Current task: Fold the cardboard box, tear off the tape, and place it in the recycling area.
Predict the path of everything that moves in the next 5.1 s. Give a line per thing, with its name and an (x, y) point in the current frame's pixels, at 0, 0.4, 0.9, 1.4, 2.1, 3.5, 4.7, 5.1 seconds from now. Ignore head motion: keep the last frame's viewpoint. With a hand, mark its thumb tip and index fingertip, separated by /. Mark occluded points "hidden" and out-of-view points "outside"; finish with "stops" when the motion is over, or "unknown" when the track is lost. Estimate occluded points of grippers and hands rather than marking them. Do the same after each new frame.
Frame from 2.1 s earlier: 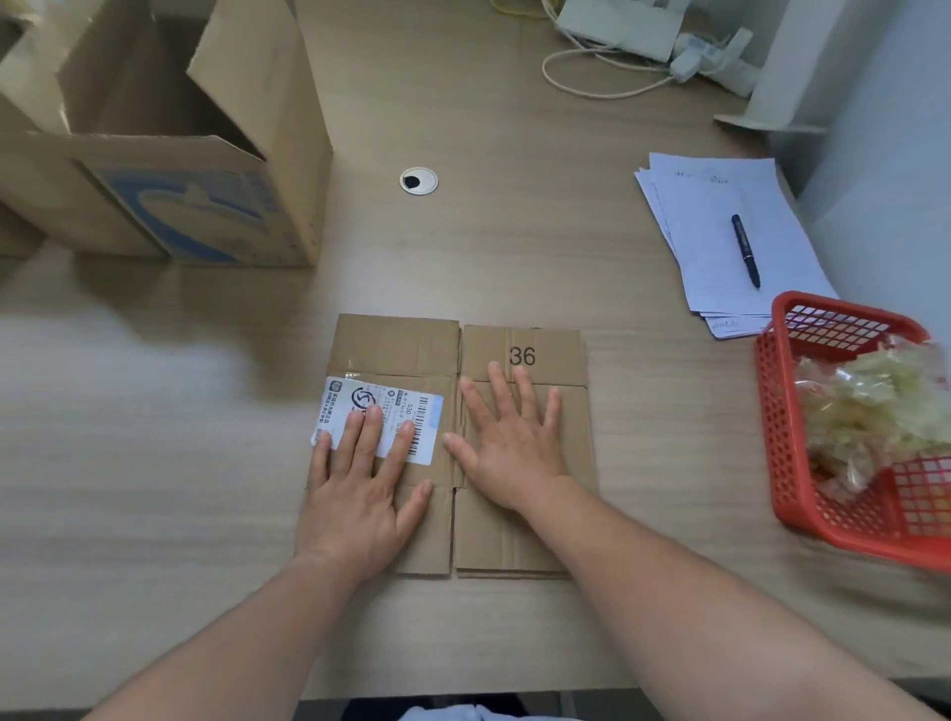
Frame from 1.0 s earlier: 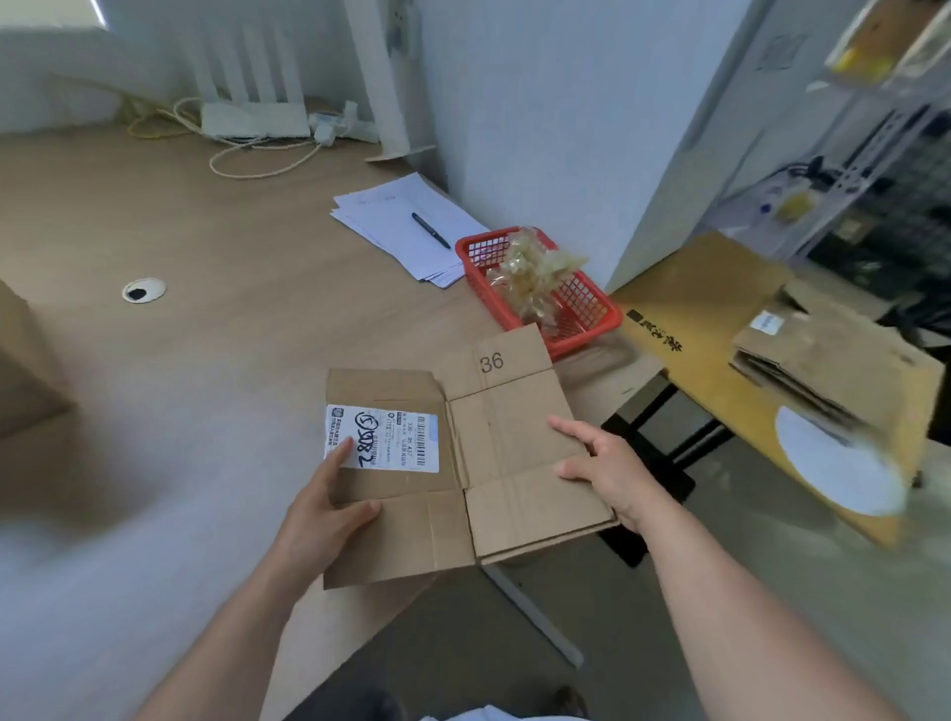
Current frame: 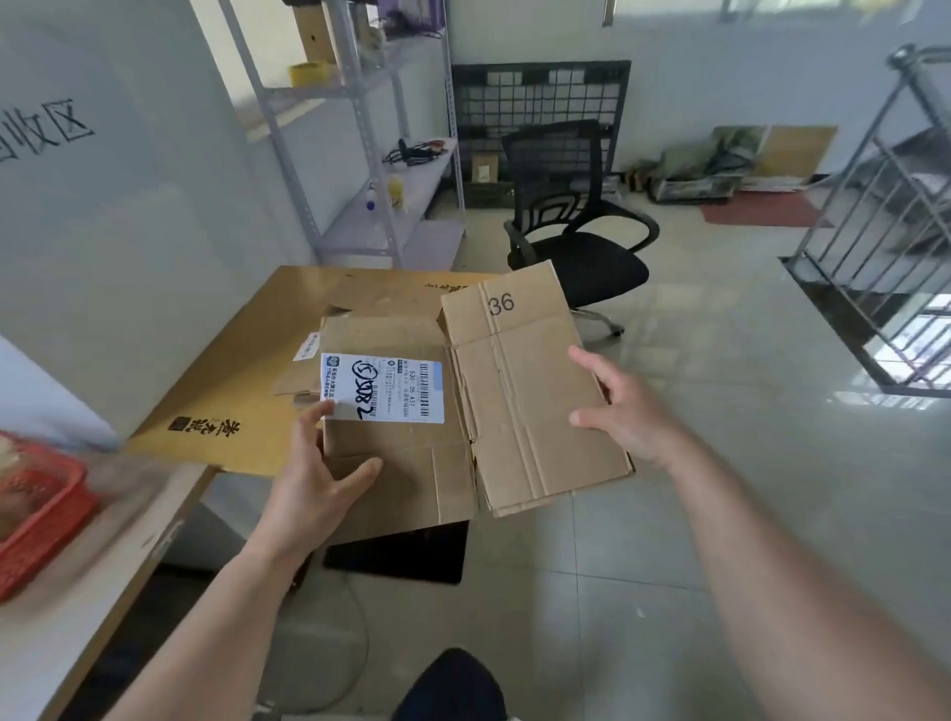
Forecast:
flattened cardboard box marked 36: (467, 409) (456, 333) (387, 309) (358, 297) (376, 342) (382, 322) hidden hidden
left hand: (377, 458)/(332, 400) (398, 378)/(359, 342) (356, 357)/(306, 345) (353, 336)/(295, 338) (383, 386)/(335, 398) (370, 391)/(316, 409) outside outside
right hand: (571, 418)/(567, 348) (536, 324)/(525, 275) (444, 284)/(420, 259) (392, 263)/(362, 251) (406, 305)/(374, 300) (378, 351)/(351, 339) outside outside

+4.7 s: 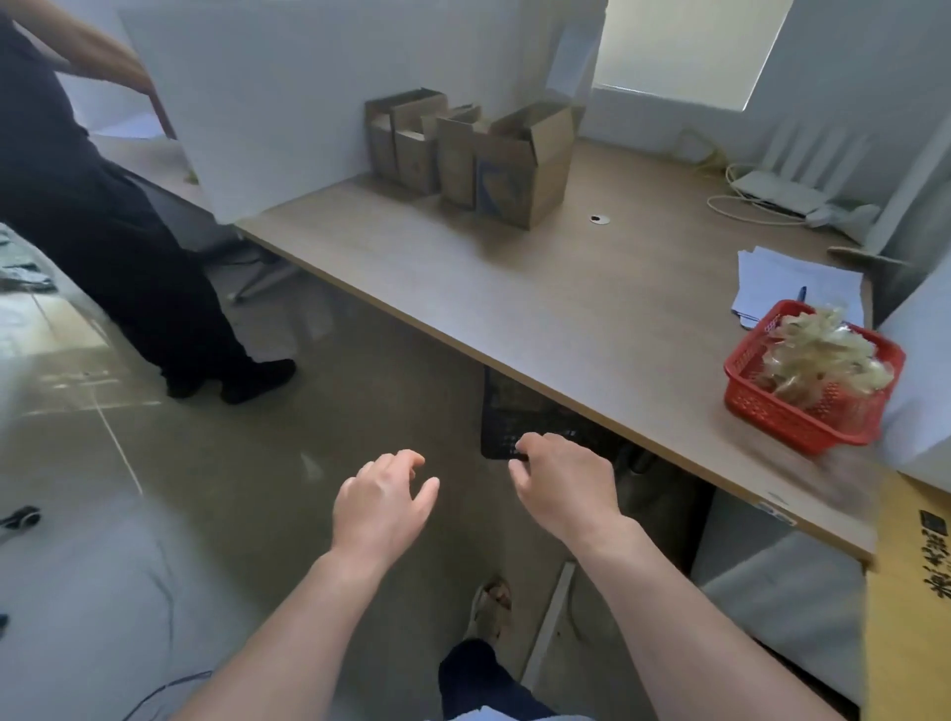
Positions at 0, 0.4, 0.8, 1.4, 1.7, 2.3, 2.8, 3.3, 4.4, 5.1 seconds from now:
cardboard box with blue OSM print: (526, 166) (526, 166) (526, 166) (526, 166) (526, 166) (525, 165) (535, 192) (530, 198) (517, 193) (530, 205)
narrow plain open cardboard box: (459, 158) (459, 158) (459, 158) (459, 158) (459, 158) (459, 158) (459, 158) (459, 158) (435, 164) (426, 152)
left hand: (431, 460)/(420, 445) (456, 306)/(446, 297) (470, 257)/(461, 248) (453, 190)/(452, 185) (442, 170)/(443, 167) (456, 174)/(459, 171) (475, 188)/(477, 183) (477, 195)/(475, 171) (450, 184)/(455, 143) (445, 170)/(456, 147)
right hand: (510, 443)/(514, 442) (508, 292)/(509, 296) (504, 251)/(505, 255) (481, 184)/(489, 183) (484, 145)/(497, 119) (508, 148)/(510, 154) (568, 188)/(561, 188) (559, 266)/(564, 274) (484, 186)/(501, 164) (499, 203)/(504, 181)

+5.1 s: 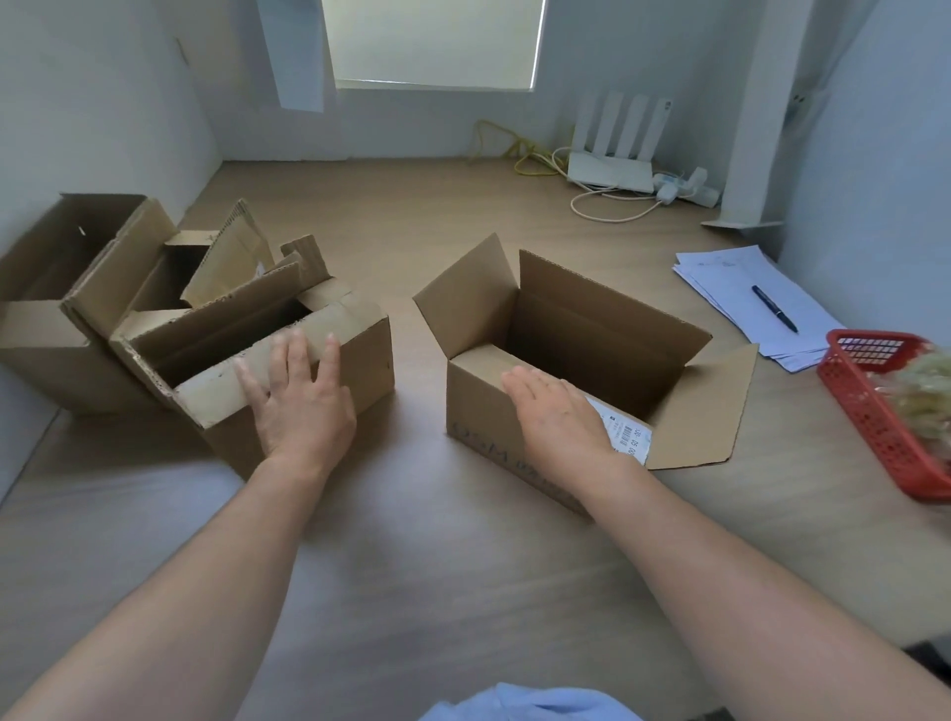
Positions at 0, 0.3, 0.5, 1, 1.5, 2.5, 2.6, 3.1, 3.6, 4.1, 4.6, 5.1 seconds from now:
cardboard box with blue OSM print: (572, 387) (571, 400) (571, 405) (620, 427) (622, 412) (608, 377) (603, 348) (583, 328) (573, 343) (571, 343) (491, 452) (521, 453)
narrow plain open cardboard box: (267, 372) (311, 359) stops
left hand: (336, 384)/(325, 330) (396, 372)/(392, 345) (449, 367)/(463, 375) (474, 349)/(499, 403) (454, 339)/(504, 365) (491, 331)/(517, 348) (463, 303)/(500, 329) (481, 314)/(482, 302) (440, 307)/(486, 299) (572, 290)/(534, 243) (607, 399)/(549, 343) (554, 384)/(523, 344)
right hand: (537, 418)/(503, 368) (539, 398)/(549, 365) (563, 402)/(592, 376) (630, 408)/(658, 417) (750, 261)/(741, 303) (704, 325)/(706, 342) (726, 288)/(701, 306) (676, 313)/(664, 274) (735, 244)/(665, 327) (691, 341)/(652, 348) (576, 482)/(571, 489) (582, 370)/(571, 374)

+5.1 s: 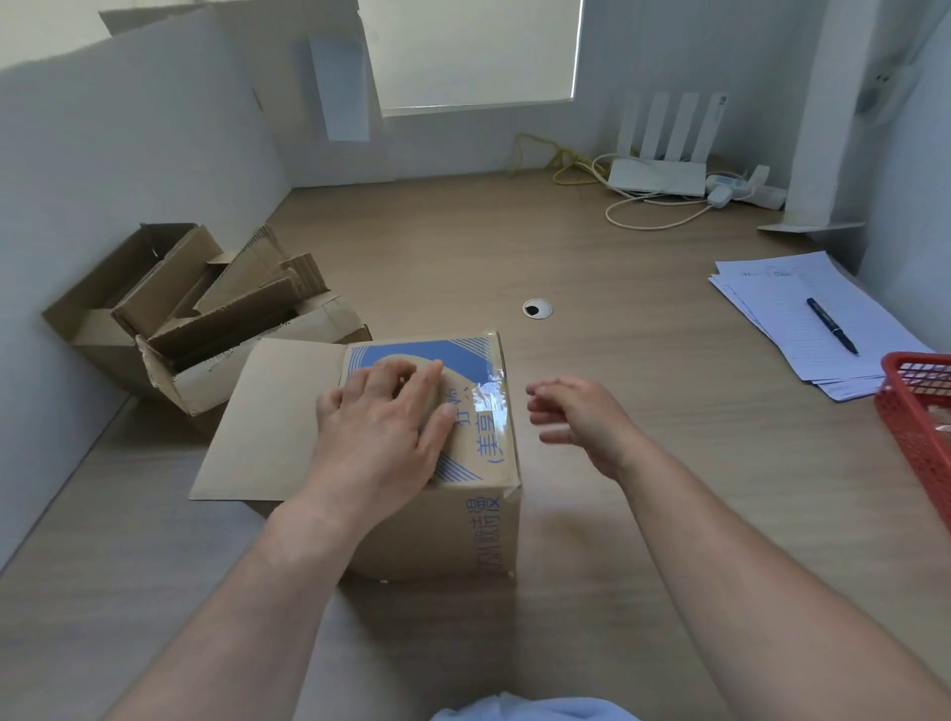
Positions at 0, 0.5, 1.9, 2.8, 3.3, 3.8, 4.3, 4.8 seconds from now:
cardboard box with blue OSM print: (416, 461) (412, 450) (415, 449) (425, 444) stops
strip of clear tape: (498, 401) (485, 352) (496, 360) (510, 369) (515, 394) (515, 394) (529, 424) (537, 360)
left hand: (453, 396)/(444, 356) (450, 393)/(445, 344) (475, 382)/(447, 331) (499, 478)/(487, 349) (501, 475)/(502, 361) (501, 434)/(498, 341) (501, 449)/(500, 349) (499, 465)/(502, 358)
right hand: (533, 384)/(523, 388) (496, 325)/(489, 326) (522, 335)/(530, 338) (543, 325)/(547, 328) (579, 326)/(597, 268) (518, 443)/(549, 413) (538, 429)/(543, 435) (572, 331)/(578, 335)

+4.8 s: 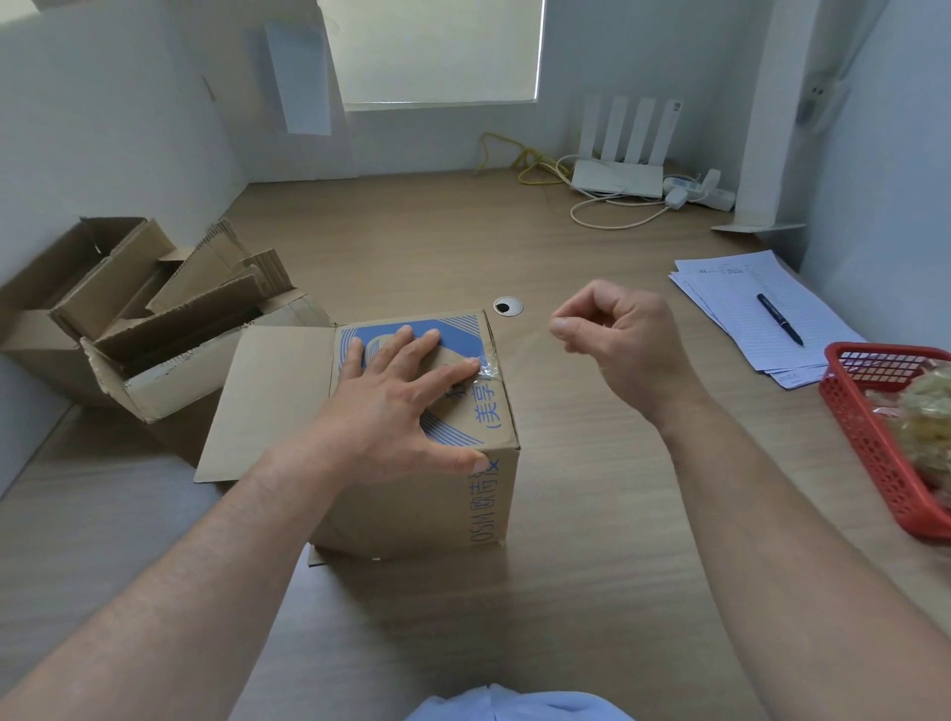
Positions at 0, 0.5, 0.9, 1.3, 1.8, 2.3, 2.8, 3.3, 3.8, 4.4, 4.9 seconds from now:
cardboard box with blue OSM print: (409, 437) (410, 434) (409, 433) (409, 435) (409, 433) (414, 434) (413, 437) (416, 437) (423, 439) (498, 402) (469, 459)
strip of clear tape: (517, 354) (517, 339) (506, 333) (482, 369) (493, 357) (506, 357) (518, 368) (520, 389) (520, 363) (407, 327) (379, 447)
left hand: (482, 460)/(480, 353) (484, 459)/(477, 349) (485, 457)/(452, 337) (488, 457)/(453, 337) (489, 457)/(453, 337) (491, 456)/(457, 335) (487, 460)/(457, 337) (490, 458)/(459, 337) (498, 459)/(466, 336) (449, 438)/(378, 330) (385, 486)/(352, 426)
right hand: (549, 325)/(557, 328) (552, 311)/(556, 311) (544, 290)/(554, 297) (470, 373)/(479, 360) (502, 348)/(506, 361) (486, 336)/(515, 338) (528, 354)/(528, 359) (530, 393)/(520, 373) (526, 352)/(517, 351) (405, 315)/(391, 314) (394, 423)/(384, 412)

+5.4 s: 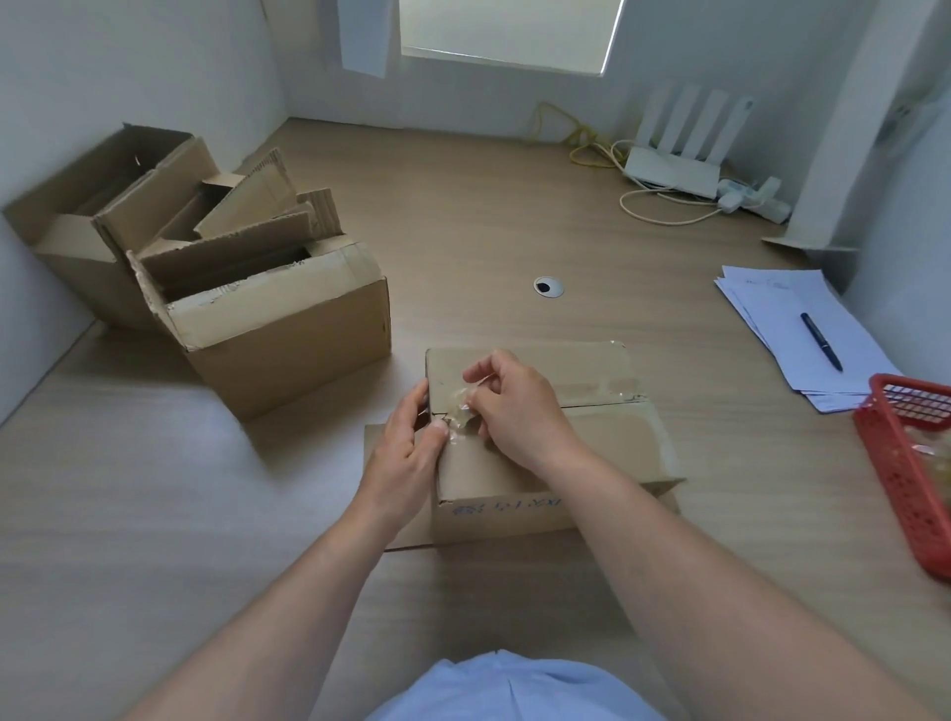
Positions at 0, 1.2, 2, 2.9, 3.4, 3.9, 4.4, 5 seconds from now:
cardboard box with blue OSM print: (538, 443) (541, 440) (543, 444) (549, 443) (551, 444) (552, 448) (555, 445) (562, 442)
strip of clear tape: (462, 409) (522, 397) (544, 394) (549, 398) (570, 398) (592, 390) (597, 395) (627, 377)
left hand: (439, 421)/(443, 381) (450, 423)/(452, 405) (469, 419)/(461, 385) (545, 505)/(504, 365) (558, 505)/(522, 365) (558, 503)/(518, 365) (578, 495)/(535, 359) (584, 492)/(545, 356)
right hand: (478, 392)/(468, 381) (562, 385)/(549, 377) (566, 382)/(566, 366) (569, 376)/(576, 357) (577, 369)/(579, 388) (598, 381)/(620, 356) (601, 363)/(602, 387) (644, 385)/(635, 372)

